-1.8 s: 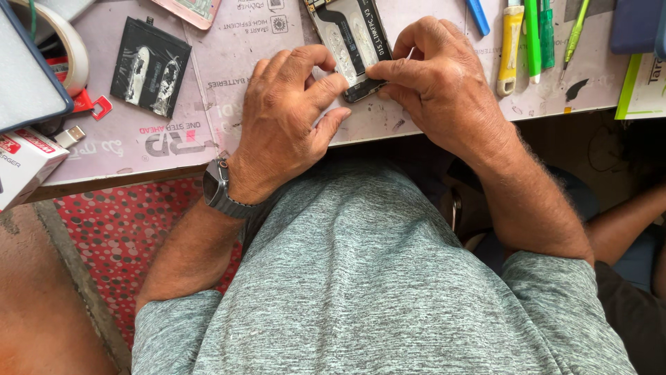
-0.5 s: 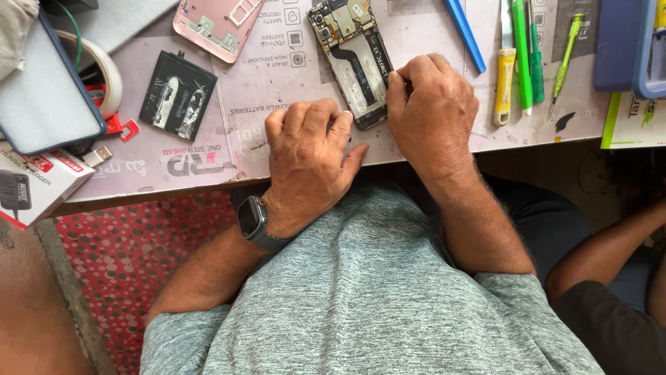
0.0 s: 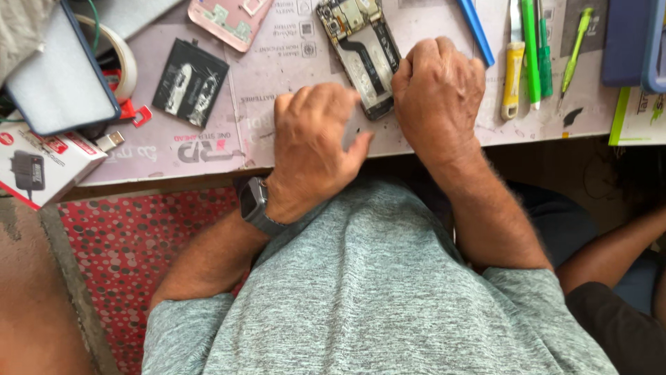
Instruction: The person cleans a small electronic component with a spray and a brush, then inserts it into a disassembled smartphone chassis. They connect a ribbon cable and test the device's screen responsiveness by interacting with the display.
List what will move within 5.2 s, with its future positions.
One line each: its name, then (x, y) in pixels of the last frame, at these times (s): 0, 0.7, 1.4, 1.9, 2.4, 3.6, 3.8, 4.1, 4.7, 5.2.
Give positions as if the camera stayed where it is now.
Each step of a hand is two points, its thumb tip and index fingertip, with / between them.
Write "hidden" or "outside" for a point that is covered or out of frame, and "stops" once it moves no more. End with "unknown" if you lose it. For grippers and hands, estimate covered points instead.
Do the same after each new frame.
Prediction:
disassembled smartphone chassis: (362, 52) (369, 44) (377, 50) (379, 55) (379, 58) (378, 52) (375, 54) (375, 50) (359, 94) (357, 121)
left hand: (370, 136)/(357, 95) (366, 100)/(353, 74) (363, 93)/(373, 79) (364, 98)/(376, 82) (382, 121)/(375, 76) (379, 124)/(372, 66) (379, 125)/(370, 65) (378, 122)/(367, 65) (399, 86)/(414, 44) (391, 105)/(379, 96)
right hand: (406, 60)/(414, 67) (409, 53)/(419, 60) (427, 57)/(407, 74) (417, 69)/(402, 82) (415, 67)/(404, 87) (412, 106)/(398, 93) (414, 105)/(398, 94) (415, 100)/(400, 89) (416, 113)/(400, 106) (419, 118)/(400, 103)

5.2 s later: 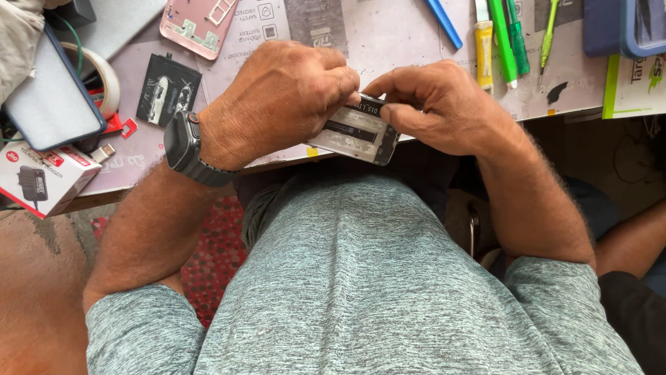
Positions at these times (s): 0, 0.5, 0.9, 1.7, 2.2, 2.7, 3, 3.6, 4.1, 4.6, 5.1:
disassembled smartphone chassis: (328, 118) (325, 114) (325, 112) (325, 107) (325, 108) (330, 107) (328, 104) (325, 101) (325, 102) (327, 103) (320, 104)
left hand: (355, 99)/(343, 91) (356, 89)/(343, 88) (368, 94)/(338, 93) (362, 85)/(341, 86) (366, 88)/(344, 94) (369, 94)/(348, 93) (370, 92)/(353, 90) (368, 87)/(351, 85) (369, 91)/(354, 87) (377, 88)/(353, 89) (361, 75)/(355, 78)
right hand: (390, 109)/(371, 96) (379, 102)/(369, 94) (374, 99)/(366, 92) (370, 97)/(370, 88) (375, 100)/(368, 93) (381, 104)/(370, 103) (388, 105)/(367, 103) (381, 106)/(363, 99) (380, 103)/(363, 97) (382, 108)/(366, 96) (377, 105)/(367, 97)

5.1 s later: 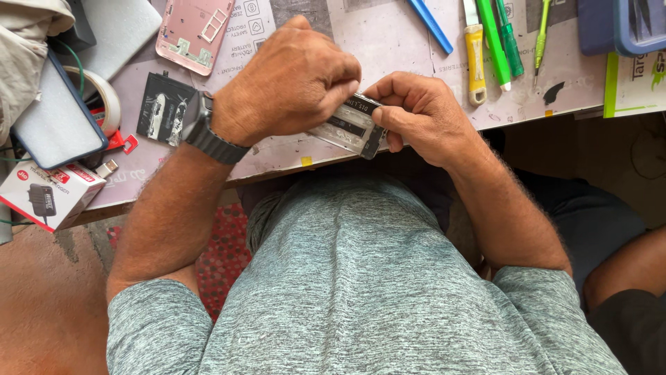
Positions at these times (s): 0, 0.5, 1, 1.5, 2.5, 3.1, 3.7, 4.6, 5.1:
disassembled smartphone chassis: (318, 112) (321, 120) (321, 129) (326, 124) (340, 134) (346, 148) (352, 154) (347, 177) (349, 188)
left hand: (357, 83)/(351, 86) (345, 91)/(349, 88) (348, 98)/(347, 93) (354, 98)/(350, 87) (374, 109)/(363, 108) (373, 112)/(364, 114) (369, 120)/(361, 130) (362, 139)/(358, 142) (366, 150)/(353, 155)
right hand: (375, 111)/(365, 104) (378, 114)/(367, 106) (371, 110)/(372, 105) (374, 101)/(373, 95) (391, 128)/(383, 109) (403, 123)/(383, 115) (420, 110)/(381, 121) (412, 139)/(388, 130) (382, 155)/(382, 146)

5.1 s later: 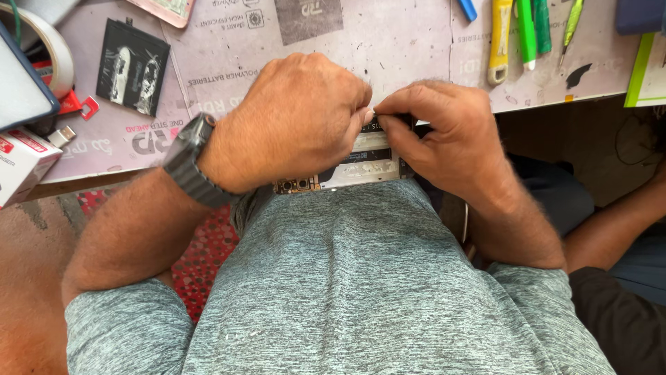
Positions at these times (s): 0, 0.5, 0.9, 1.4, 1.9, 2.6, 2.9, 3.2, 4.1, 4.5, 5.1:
disassembled smartphone chassis: (343, 156) (337, 154) (336, 151) (334, 142) (335, 130) (335, 125) (335, 127) (334, 123) (333, 128) (335, 121) (351, 109)
left hand: (367, 112)/(350, 117) (342, 116)/(347, 114) (348, 110)/(350, 113) (368, 102)/(356, 98) (368, 95)/(348, 98) (370, 95)/(354, 92) (369, 95)/(354, 92) (369, 92)/(353, 92) (369, 92)/(354, 93) (379, 90)/(361, 87) (398, 77)/(394, 72)
right hand: (384, 118)/(385, 108) (383, 125)/(384, 110) (380, 118)/(385, 108) (379, 110)/(385, 100) (396, 115)/(392, 90) (397, 105)/(394, 93) (396, 102)/(396, 91) (397, 97)/(394, 88) (392, 101)/(393, 90) (392, 91)/(395, 84) (400, 80)/(397, 76)

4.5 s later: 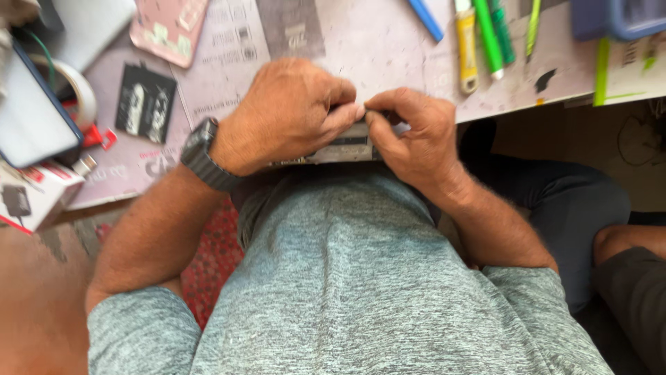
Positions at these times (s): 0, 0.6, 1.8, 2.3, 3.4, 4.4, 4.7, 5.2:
disassembled smartphone chassis: (323, 140) (335, 128) (327, 127) (327, 128) (331, 133) (342, 129) (339, 126) (351, 106)
left hand: (357, 110)/(343, 109) (372, 98)/(369, 94) (360, 91)/(348, 98) (367, 96)/(346, 98) (370, 99)/(347, 108) (339, 108)/(345, 98) (341, 101)/(347, 95) (351, 134)/(375, 67)
right hand: (371, 111)/(372, 104) (378, 100)/(375, 97) (376, 108)/(372, 92) (374, 114)/(371, 91) (376, 109)/(374, 100) (388, 103)/(384, 95) (387, 98)/(379, 90) (394, 75)/(386, 70)

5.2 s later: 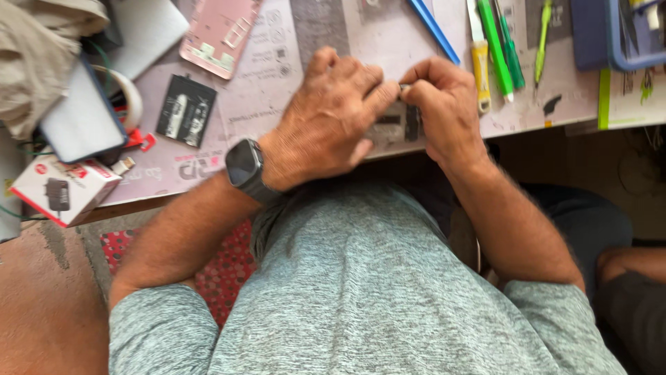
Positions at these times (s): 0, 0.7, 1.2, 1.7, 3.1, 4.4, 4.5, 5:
disassembled smartphone chassis: (369, 118) (365, 111) (364, 115) (360, 102) stops
left hand: (369, 142)/(395, 81) (353, 126)/(390, 79) (347, 121)/(385, 101) (339, 117)/(345, 90) (311, 75)/(294, 88) (312, 81)/(296, 94) (311, 82)/(295, 94) (307, 86)/(289, 102)
right hand: (409, 90)/(403, 86) (404, 96)/(412, 87) (338, 31)/(357, 10) outside outside outside outside outside

